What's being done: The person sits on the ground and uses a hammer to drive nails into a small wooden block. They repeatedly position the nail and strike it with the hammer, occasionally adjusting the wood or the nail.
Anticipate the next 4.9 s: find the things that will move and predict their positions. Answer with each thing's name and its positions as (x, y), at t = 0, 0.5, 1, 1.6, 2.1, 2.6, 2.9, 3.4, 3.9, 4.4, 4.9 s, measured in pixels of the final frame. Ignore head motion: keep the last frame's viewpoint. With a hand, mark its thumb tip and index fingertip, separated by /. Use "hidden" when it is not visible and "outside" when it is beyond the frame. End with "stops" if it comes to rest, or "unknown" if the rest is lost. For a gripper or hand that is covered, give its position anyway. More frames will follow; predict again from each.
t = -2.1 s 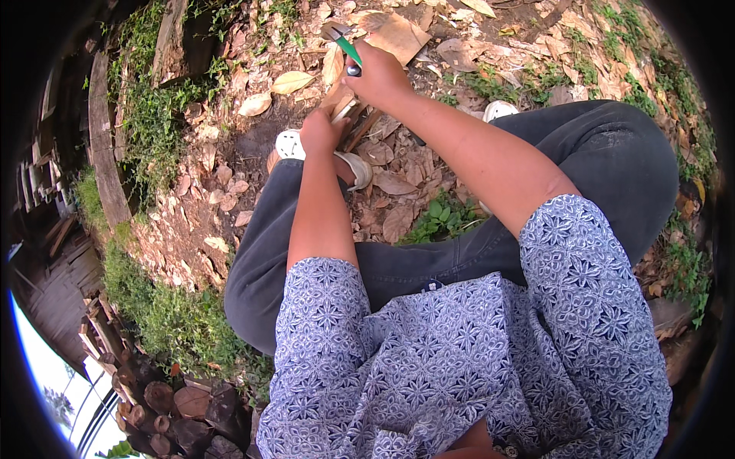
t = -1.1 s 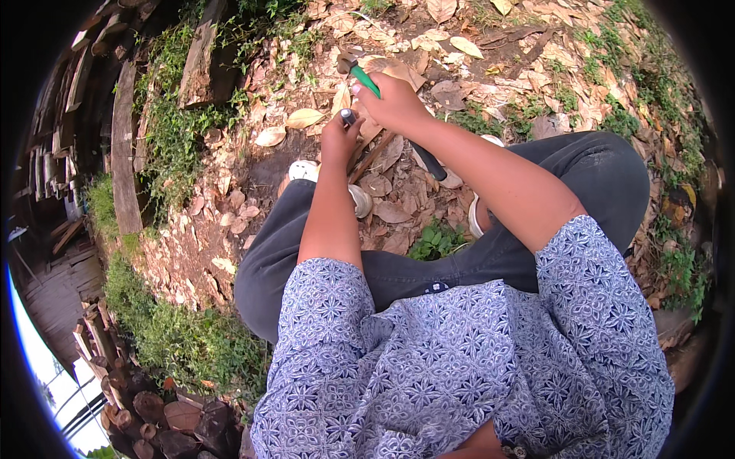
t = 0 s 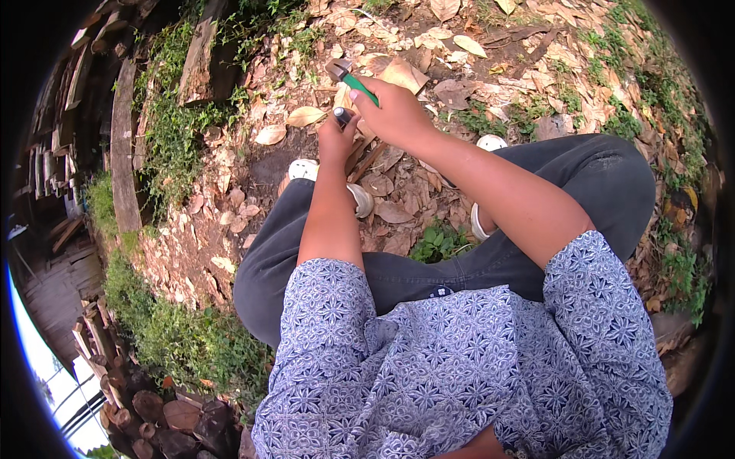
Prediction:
green-handled claw hammer: (361, 88) (374, 112) (385, 105) (374, 108) (382, 105) (390, 117) (395, 122) (406, 122) (410, 124) (407, 115) (401, 114)
blue-handled chisel: (342, 117) (340, 117) (386, 119) (371, 118) (384, 118) (385, 131) (389, 134) (394, 135) (397, 137) (391, 131) (383, 135)
small wooden box-like block: (357, 149) (357, 149) (357, 149) (357, 149) (357, 149) (350, 141) (346, 139) (345, 147) (344, 147) (326, 144) (320, 130)
left hand: (358, 116)/(350, 117) (357, 115)/(351, 115) (390, 129)/(385, 116) (385, 132)/(375, 117) (388, 130)/(378, 115) (352, 156)/(338, 138) (333, 145)/(326, 136) (323, 134)/(318, 130) (322, 123)/(332, 118) (291, 112)/(338, 122) (268, 127)/(327, 110)
right hand: (353, 96)/(355, 86) (370, 121)/(377, 121) (374, 122)/(386, 118) (372, 125)/(374, 120) (377, 121)/(387, 116) (383, 135)/(397, 129) (388, 138)/(402, 136) (398, 140)/(411, 136) (403, 145)/(418, 141) (396, 130)/(411, 137) (389, 134)/(402, 134)

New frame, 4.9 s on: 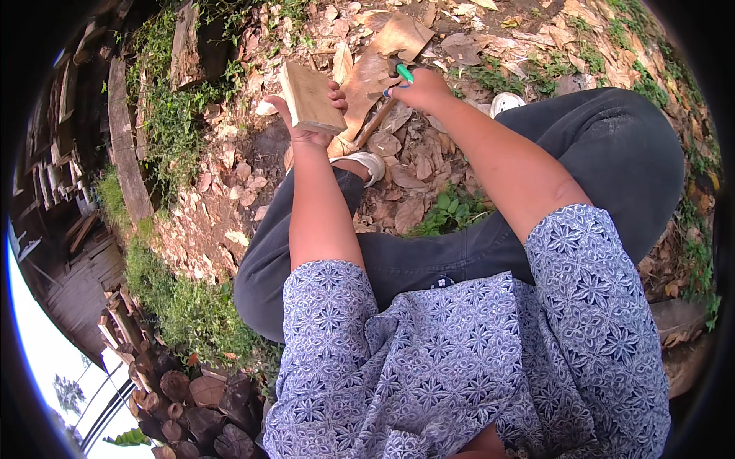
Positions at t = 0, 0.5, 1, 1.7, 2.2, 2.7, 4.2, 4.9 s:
green-handled claw hammer: (404, 73) (404, 71) (429, 47) (407, 59) (405, 68) (398, 60) (389, 65) (397, 64)
blue-handled chisel: (386, 96) (394, 89) (409, 55) (401, 74) (402, 84) (390, 76) (382, 80) (389, 80)
small wooden box-like block: (312, 100) (327, 117) (346, 101) (353, 110) stops
left hand: (258, 103)/(321, 77) (303, 102)/(327, 93) (346, 111)/(335, 91) (344, 119)/(340, 102) (344, 113)/(339, 98) (342, 112)/(338, 98) (348, 111)/(336, 97) (354, 109)/(345, 93)
right hand: (391, 95)/(407, 94) (392, 90)/(408, 84) (408, 59)/(426, 55) (396, 82)/(410, 70) (401, 93)/(408, 76) (390, 85)/(400, 69) (381, 90)/(392, 75) (388, 90)/(400, 77)

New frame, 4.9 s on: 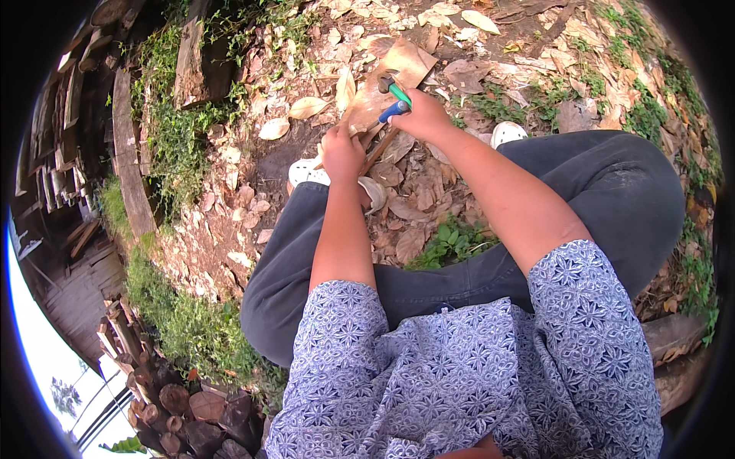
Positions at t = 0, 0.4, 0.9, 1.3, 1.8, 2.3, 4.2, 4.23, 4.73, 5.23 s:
green-handled claw hammer: (400, 94) (413, 90) (395, 91) (411, 87) (410, 87) (405, 89) (380, 135) (384, 131) (394, 133) (365, 125)
blue-handled chisel: (392, 111) (402, 107) (377, 92) (345, 104) (349, 109) (355, 109) (359, 126) (361, 123) (370, 124) (357, 132)
small wooden box-like block: (354, 138) (356, 138) (323, 159) stops
left hand: (356, 137)/(347, 121) (359, 139)/(344, 118) (383, 115)/(376, 104) (365, 106)/(357, 103) (368, 112)/(360, 109) (372, 113)/(364, 111) (370, 127)/(363, 123) (373, 127)/(366, 123) (378, 126)/(372, 117) (373, 133)/(368, 124)
right hand: (391, 121)/(403, 107) (394, 108)/(413, 100) (369, 104)/(397, 107) (387, 86)/(407, 106) (386, 89)/(404, 107) (382, 93)/(402, 108) (368, 139)/(368, 131) (372, 146)/(372, 137) (383, 141)/(391, 137) (364, 140)/(372, 134)

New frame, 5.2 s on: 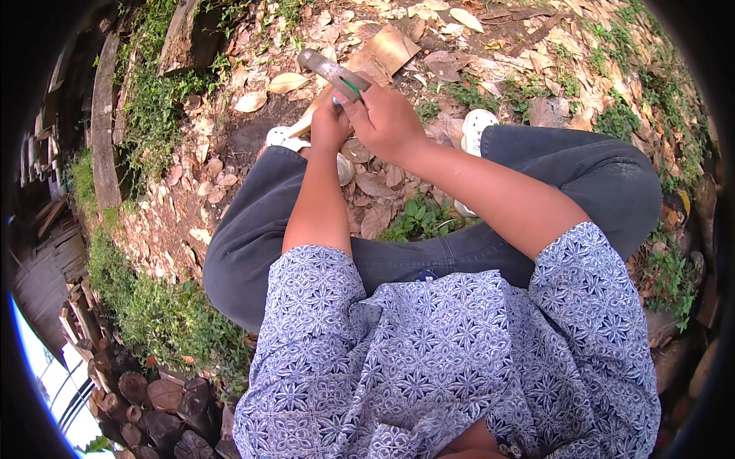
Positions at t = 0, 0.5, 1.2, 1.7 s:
green-handled claw hammer: (351, 87) (367, 83) (391, 93) (409, 116)
blue-handled chisel: (338, 103) (333, 108) (328, 92) (329, 92)
left hand: (353, 106)/(349, 97) (352, 105)/(346, 98) (345, 95)/(342, 91) (345, 93)/(341, 91)
right hand: (349, 99)/(356, 97) (366, 92)/(376, 95) (385, 101)/(392, 106) (403, 125)/(413, 131)

